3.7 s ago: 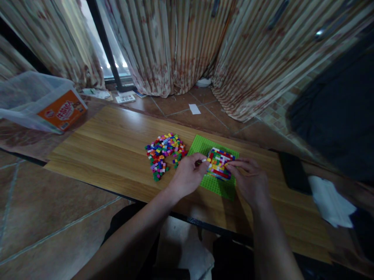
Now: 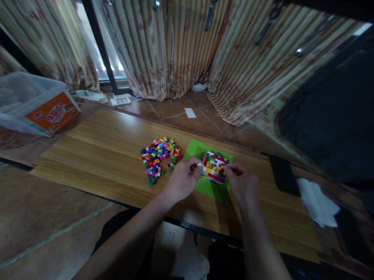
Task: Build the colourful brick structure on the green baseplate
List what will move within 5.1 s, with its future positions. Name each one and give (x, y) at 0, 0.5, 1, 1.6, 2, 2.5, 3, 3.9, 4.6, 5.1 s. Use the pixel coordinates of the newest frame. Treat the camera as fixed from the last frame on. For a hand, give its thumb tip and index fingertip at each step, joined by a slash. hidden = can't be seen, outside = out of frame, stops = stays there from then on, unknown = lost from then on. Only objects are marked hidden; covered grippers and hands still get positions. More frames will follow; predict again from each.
white brick: (200, 165) (202, 165) (203, 166) (229, 161) (211, 170) (208, 169) hidden hidden hidden hidden
left hand: (202, 168)/(204, 171) (204, 169)/(206, 172) (206, 169)/(210, 170) (196, 166)/(199, 163) (199, 171)/(203, 167) (203, 174)/(209, 166) (201, 179)/(207, 168) (139, 145)/(140, 138) (137, 164)/(143, 156) (143, 161)/(148, 157)
right hand: (226, 166)/(224, 169) (223, 166)/(225, 167) (215, 169)/(214, 168) (230, 166)/(229, 163) (214, 172)/(212, 172) (214, 170)/(211, 172) (215, 174)/(208, 172) (147, 187)/(153, 178) (159, 168)/(162, 162) (160, 167)/(158, 163)

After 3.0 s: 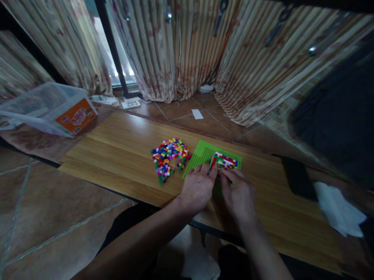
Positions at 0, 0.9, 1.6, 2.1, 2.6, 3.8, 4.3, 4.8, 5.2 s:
small pink brick: hidden hidden hidden hidden hidden hidden hidden (180, 158) (185, 164)
small yellow brick: hidden hidden hidden hidden hidden hidden hidden (175, 153) (183, 159)
left hand: (210, 178)/(215, 168) (150, 144)/(151, 138) (148, 162)/(153, 155) (154, 160)/(158, 156) (154, 158)/(159, 160) (157, 155)/(165, 155) (169, 150)/(174, 155) (182, 156)/(182, 156) (189, 163)/(188, 160)
right hand: (223, 174)/(216, 172) (157, 184)/(163, 177) (169, 167)/(171, 162) (170, 166)/(168, 163) (171, 167)/(168, 165) (171, 169)/(170, 162) (175, 162)/(176, 157) (179, 162)/(179, 155) (188, 164)/(184, 166)

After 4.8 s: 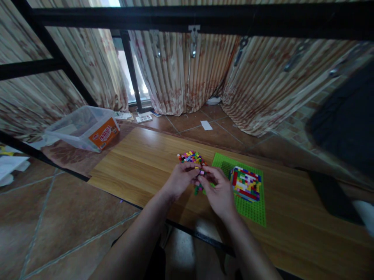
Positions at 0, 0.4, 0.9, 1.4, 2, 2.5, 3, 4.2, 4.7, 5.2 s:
small pink brick: (202, 173) (209, 179) (270, 180) (259, 183) (263, 182) (257, 183) (258, 184) (256, 183) (256, 183) hidden
small yellow brick: (197, 168) (206, 174) (217, 175) (227, 177) (228, 177) (227, 177) (227, 178) (227, 178) (227, 179) (235, 181)
left hand: (204, 171)/(203, 170) (214, 179)/(211, 175) (224, 177)/(219, 175) (230, 180)/(230, 179) (234, 182)/(232, 180) (231, 182)/(232, 180) (230, 181)/(232, 180) (229, 181)/(232, 180) (229, 181)/(232, 180) (237, 184)/(242, 181)
right hand: (201, 177)/(201, 169) (213, 180)/(208, 181) (269, 182)/(267, 179) (261, 183)/(256, 185) (265, 182)/(260, 182) (260, 184)/(257, 182) (261, 185)/(256, 185) (258, 185)/(256, 183) (257, 185)/(260, 182) (258, 183)/(261, 181)

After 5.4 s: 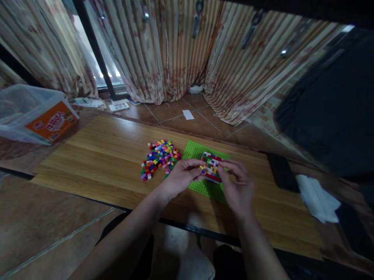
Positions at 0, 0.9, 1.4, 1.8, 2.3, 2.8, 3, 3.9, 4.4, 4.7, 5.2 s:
small yellow brick: (202, 167) (207, 169) (202, 166) (201, 165) (201, 165) (200, 164) (200, 165) (205, 168) (211, 174) (212, 175) (234, 166)
left hand: (205, 171)/(208, 167) (208, 169)/(207, 169) (207, 166)/(206, 165) (206, 166)/(205, 165) (205, 166)/(204, 165) (204, 166)/(203, 165) (203, 166)/(203, 165) (209, 169)/(211, 165) (214, 175)/(215, 166) (215, 177)/(214, 167) (205, 169)/(205, 164)
right hand: (219, 168)/(217, 165) (227, 169)/(228, 167) (232, 168)/(229, 166) (233, 169)/(228, 165) (230, 168)/(228, 168) (223, 169)/(224, 168) (223, 169)/(226, 168) (225, 167)/(225, 165) (211, 177)/(208, 171) (212, 177)/(210, 173) (233, 168)/(233, 166)

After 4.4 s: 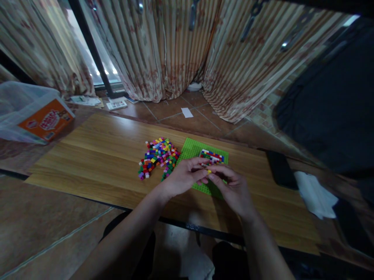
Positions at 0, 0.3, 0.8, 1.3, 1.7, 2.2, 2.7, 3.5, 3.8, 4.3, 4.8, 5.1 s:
small yellow brick: (209, 172) (210, 173) (232, 164) (217, 165) (217, 166) (218, 165) hidden hidden hidden hidden hidden hidden
small blue brick: hidden hidden hidden hidden hidden hidden (200, 168) (225, 174) (223, 168) (222, 166) hidden hidden
left hand: (212, 173)/(214, 165) (213, 175)/(212, 165) (204, 167)/(203, 162) (202, 169)/(203, 164) (203, 169)/(203, 164) (197, 158)/(199, 160) (202, 170)/(206, 159) (196, 166)/(198, 161) (200, 168)/(202, 164) (200, 170)/(201, 165) (202, 173)/(204, 166) (206, 178)/(208, 171)
right hand: (210, 175)/(206, 169) (211, 175)/(208, 171) (232, 166)/(232, 164) (218, 167)/(218, 165) (218, 166)/(221, 165) (225, 163)/(228, 164) (206, 172)/(202, 165) (227, 172)/(225, 170) (222, 169)/(221, 167) (219, 166)/(222, 167) (228, 161)/(224, 170) (233, 159)/(231, 164)

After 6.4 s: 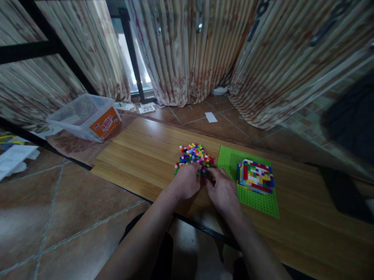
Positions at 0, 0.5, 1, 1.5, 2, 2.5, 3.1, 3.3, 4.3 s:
left hand: (197, 176)/(202, 177) (203, 177)/(204, 166) (201, 176)/(203, 169) (201, 178)/(200, 170) (202, 178)/(203, 171) (201, 177)/(205, 173) (201, 177)/(206, 173) (201, 176)/(206, 170) (205, 167)/(210, 168)
right hand: (208, 179)/(205, 170) (211, 177)/(213, 166) (213, 176)/(210, 173) (211, 176)/(207, 168) (211, 176)/(206, 173) (211, 177)/(205, 172) (213, 179)/(205, 173) (212, 178)/(205, 170) (209, 169)/(207, 165)

